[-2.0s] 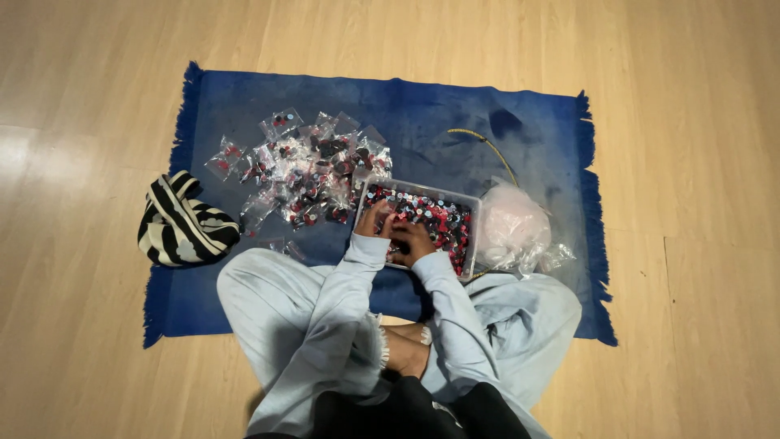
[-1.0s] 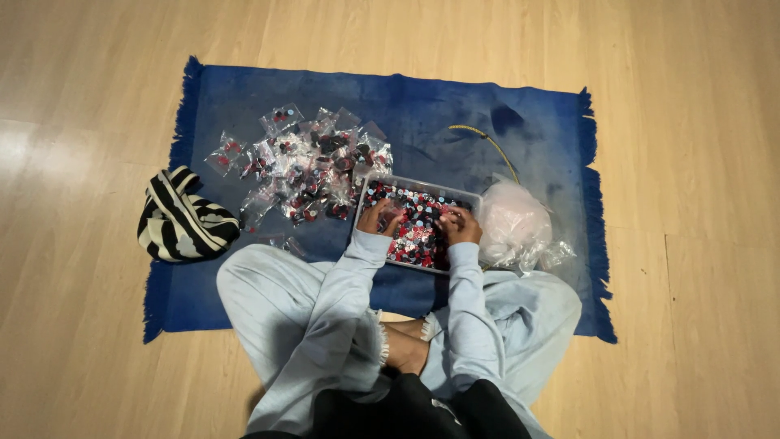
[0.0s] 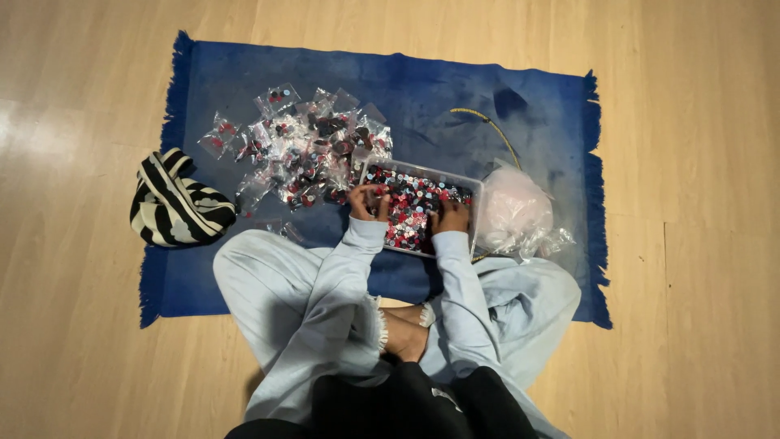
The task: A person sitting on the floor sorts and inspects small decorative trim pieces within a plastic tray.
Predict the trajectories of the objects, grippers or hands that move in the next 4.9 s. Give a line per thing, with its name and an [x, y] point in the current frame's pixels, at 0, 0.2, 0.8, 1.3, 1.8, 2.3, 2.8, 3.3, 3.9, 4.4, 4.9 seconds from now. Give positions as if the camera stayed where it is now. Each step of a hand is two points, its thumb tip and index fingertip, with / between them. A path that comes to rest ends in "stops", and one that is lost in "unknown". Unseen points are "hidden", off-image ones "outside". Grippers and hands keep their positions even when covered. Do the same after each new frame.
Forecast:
small clear plastic pouch of buttons: [373, 202] [369, 205] [394, 204] [390, 205] [389, 205] [390, 203] [403, 202] [398, 201] [391, 204] [398, 204] [400, 203]
left hand: [390, 196]/[370, 187] [381, 197]/[362, 193] [403, 203]/[396, 191] [400, 204]/[391, 191] [400, 203]/[386, 188] [398, 201]/[391, 186] [410, 208]/[404, 190] [402, 203]/[401, 185] [400, 204]/[394, 194] [403, 205]/[400, 193] [402, 205]/[400, 192]
right hand: [432, 211]/[442, 201] [405, 215]/[406, 210] [414, 197]/[418, 195] [442, 207]/[453, 198] [395, 226]/[397, 213] [434, 202]/[426, 196] [419, 199]/[425, 192] [427, 199]/[433, 187] [412, 214]/[415, 211] [432, 202]/[428, 202] [430, 195]/[427, 190]

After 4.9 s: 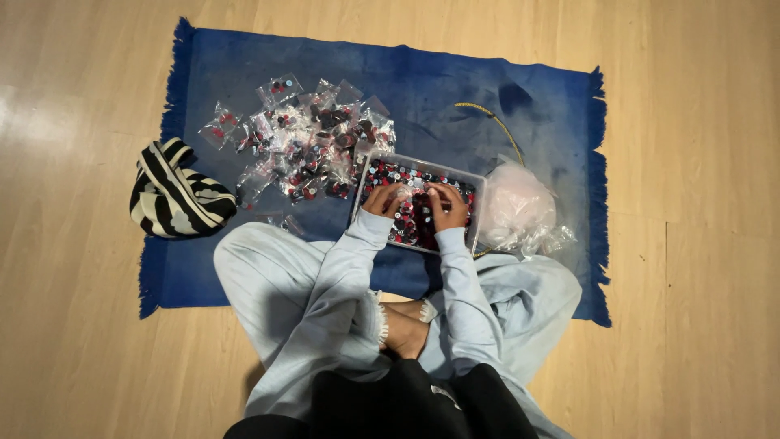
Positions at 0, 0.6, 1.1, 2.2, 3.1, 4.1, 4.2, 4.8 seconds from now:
small clear plastic pouch of buttons: [401, 196] [398, 198] [399, 198] [395, 198] [403, 199] [384, 195] stops
left hand: [403, 198]/[401, 185] [399, 195]/[400, 184] [406, 199]/[403, 186] [403, 195]/[399, 185] [409, 201]/[405, 189] [392, 190]/[385, 180] stops
right hand: [431, 189]/[428, 184] [422, 214]/[423, 209] [440, 196]/[437, 182] [432, 227]/[448, 210] [422, 192]/[427, 190] [382, 226]/[384, 216] [389, 225]/[389, 217] [439, 201]/[441, 198]

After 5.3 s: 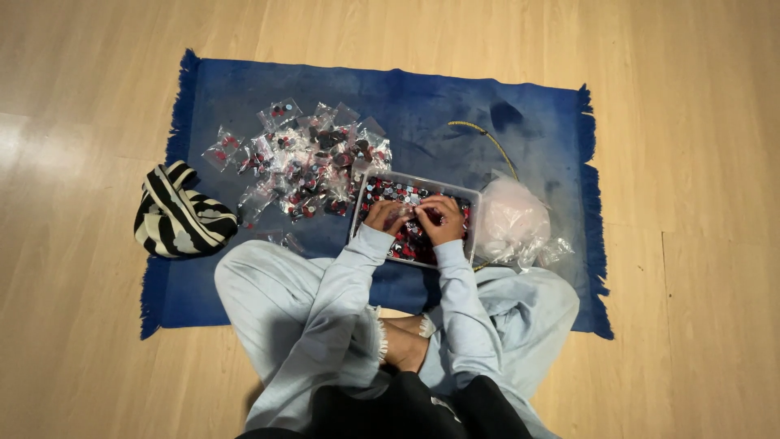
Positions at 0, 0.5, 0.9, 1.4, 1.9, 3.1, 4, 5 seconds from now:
right hand: [415, 208]/[418, 207] [441, 216]/[454, 211] [410, 221]/[414, 218] [419, 212]/[419, 207] [417, 205]/[423, 202] [429, 224]/[432, 222] [429, 206]/[427, 199] [419, 200]/[421, 196]

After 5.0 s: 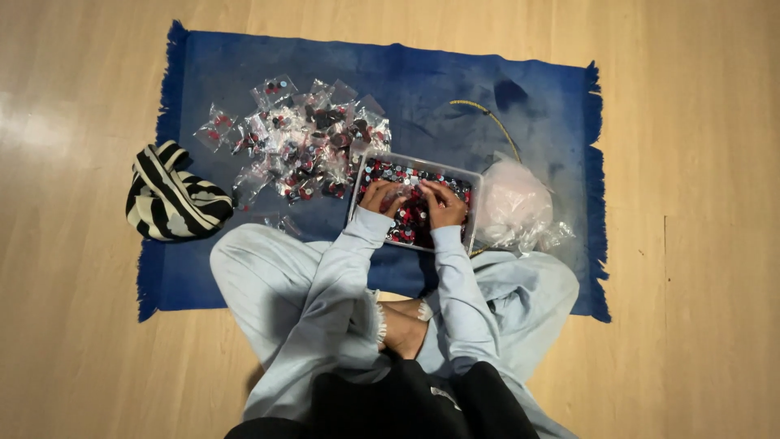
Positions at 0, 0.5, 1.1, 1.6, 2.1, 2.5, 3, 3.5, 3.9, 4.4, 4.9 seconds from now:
small clear plastic pouch of buttons: [401, 195] [396, 198] [397, 196] [402, 196] [387, 191] [372, 190] [393, 196] [403, 201] [403, 200] [414, 194] [415, 197]
left hand: [405, 198]/[399, 186] [405, 197]/[399, 187] [404, 195]/[399, 184] [407, 199]/[401, 186] [377, 180]/[381, 176] [354, 181]/[374, 174] [403, 194]/[399, 195] [397, 192]/[398, 190] [403, 193]/[401, 189] stops
right hand: [420, 185]/[421, 181] [426, 199]/[437, 188] [421, 212]/[426, 209] [426, 193]/[429, 193] [398, 214]/[401, 196] [426, 202]/[430, 202] [421, 190]/[424, 188] [411, 201]/[412, 194] [405, 199]/[408, 195] [423, 190]/[425, 186] [429, 188]/[429, 189]

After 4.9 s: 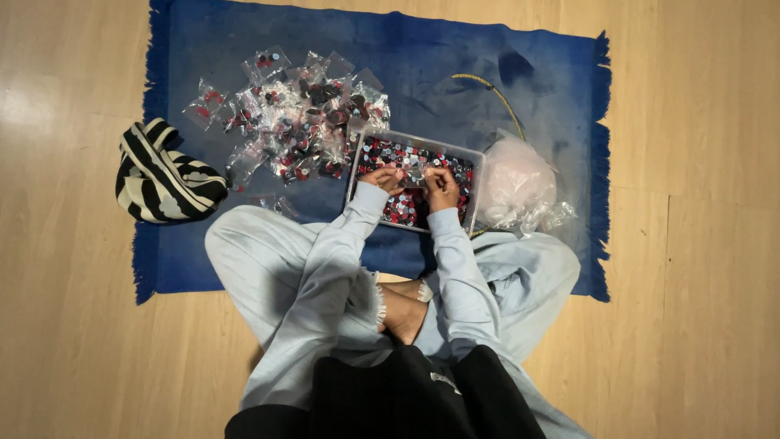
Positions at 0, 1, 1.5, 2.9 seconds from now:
small clear plastic pouch of buttons: [413, 177] [388, 148] hidden hidden
small empty clear plastic pouch: hidden hidden [558, 200] [397, 169]
left hand: [403, 172]/[398, 167] [378, 158]/[373, 152] [349, 153]/[328, 140] [398, 175]/[392, 165]
right hand: [428, 167]/[428, 168] [519, 178]/[519, 180] [553, 177]/[553, 178] [394, 169]/[413, 156]

